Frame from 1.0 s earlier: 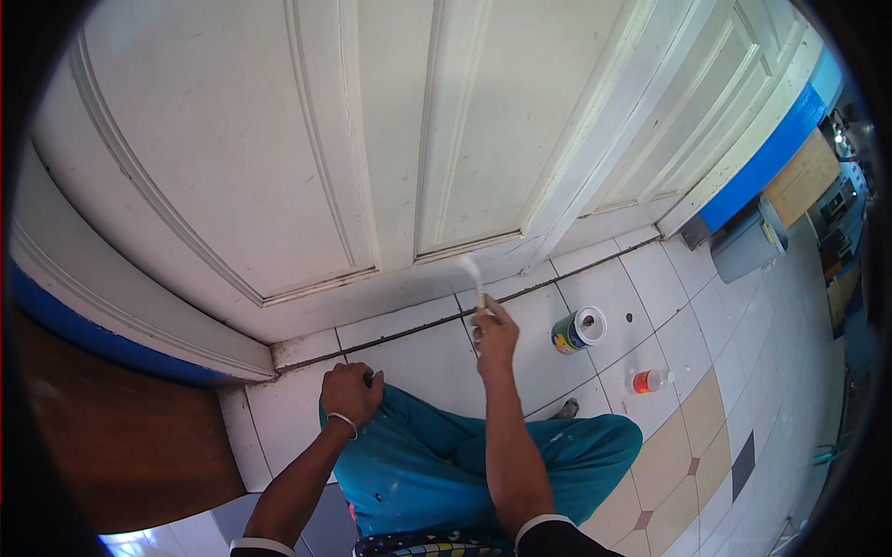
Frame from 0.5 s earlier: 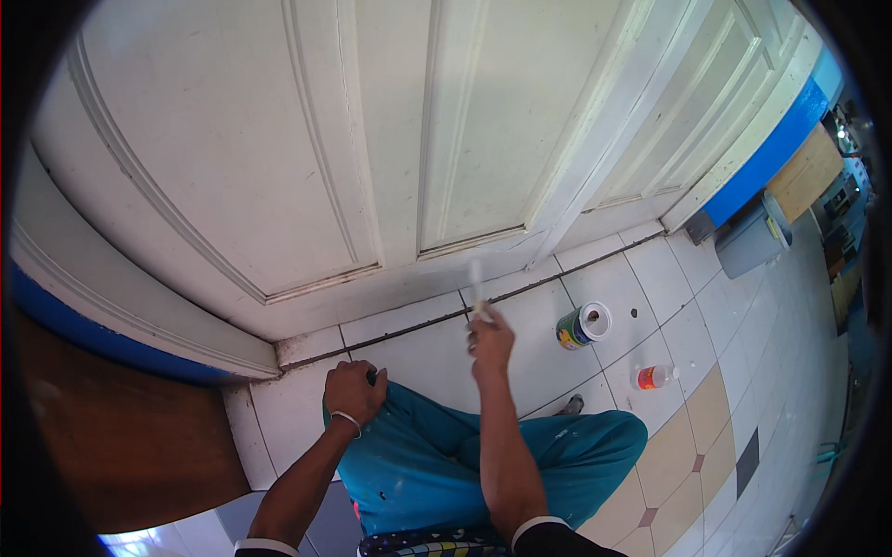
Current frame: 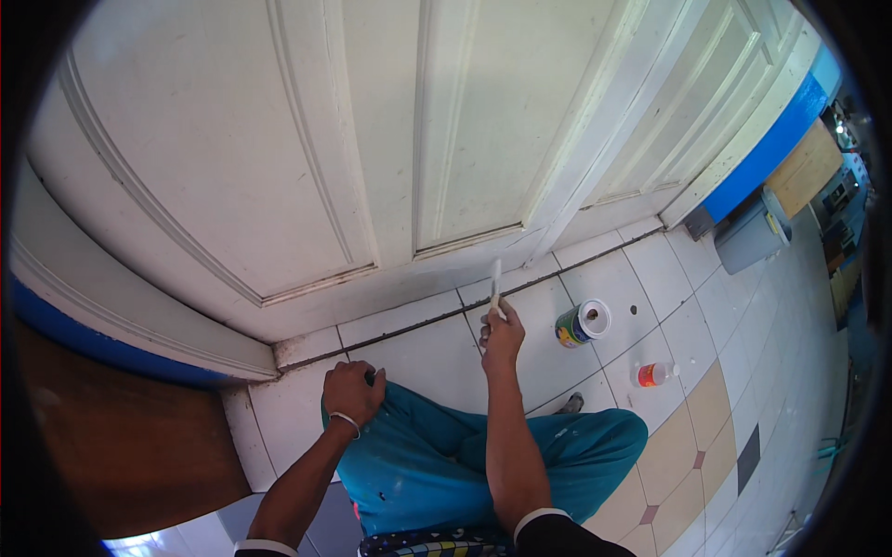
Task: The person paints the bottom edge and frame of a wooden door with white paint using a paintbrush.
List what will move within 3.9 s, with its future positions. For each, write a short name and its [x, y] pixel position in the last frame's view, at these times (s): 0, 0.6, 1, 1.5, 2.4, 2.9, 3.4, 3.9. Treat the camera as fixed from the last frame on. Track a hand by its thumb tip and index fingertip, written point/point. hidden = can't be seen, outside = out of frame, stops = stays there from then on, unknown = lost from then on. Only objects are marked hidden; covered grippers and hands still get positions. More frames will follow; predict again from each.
small paintbrush with pale handle: [495, 292] [468, 295] [499, 290] [494, 294] [432, 315] [452, 310] [353, 347] [347, 349]
left hand: [382, 375]/[371, 379] [382, 375]/[370, 378] [382, 375]/[371, 378] [382, 375]/[370, 378] [380, 375]/[370, 378] [386, 374]/[374, 376] [357, 373]/[352, 382] [333, 439]/[285, 437]
right hand: [483, 311]/[489, 299] [464, 311]/[467, 301] [493, 306]/[495, 298] [489, 310]/[492, 300] [433, 329]/[434, 321] [449, 323]/[451, 317] [365, 355]/[362, 347] [362, 359]/[361, 353]

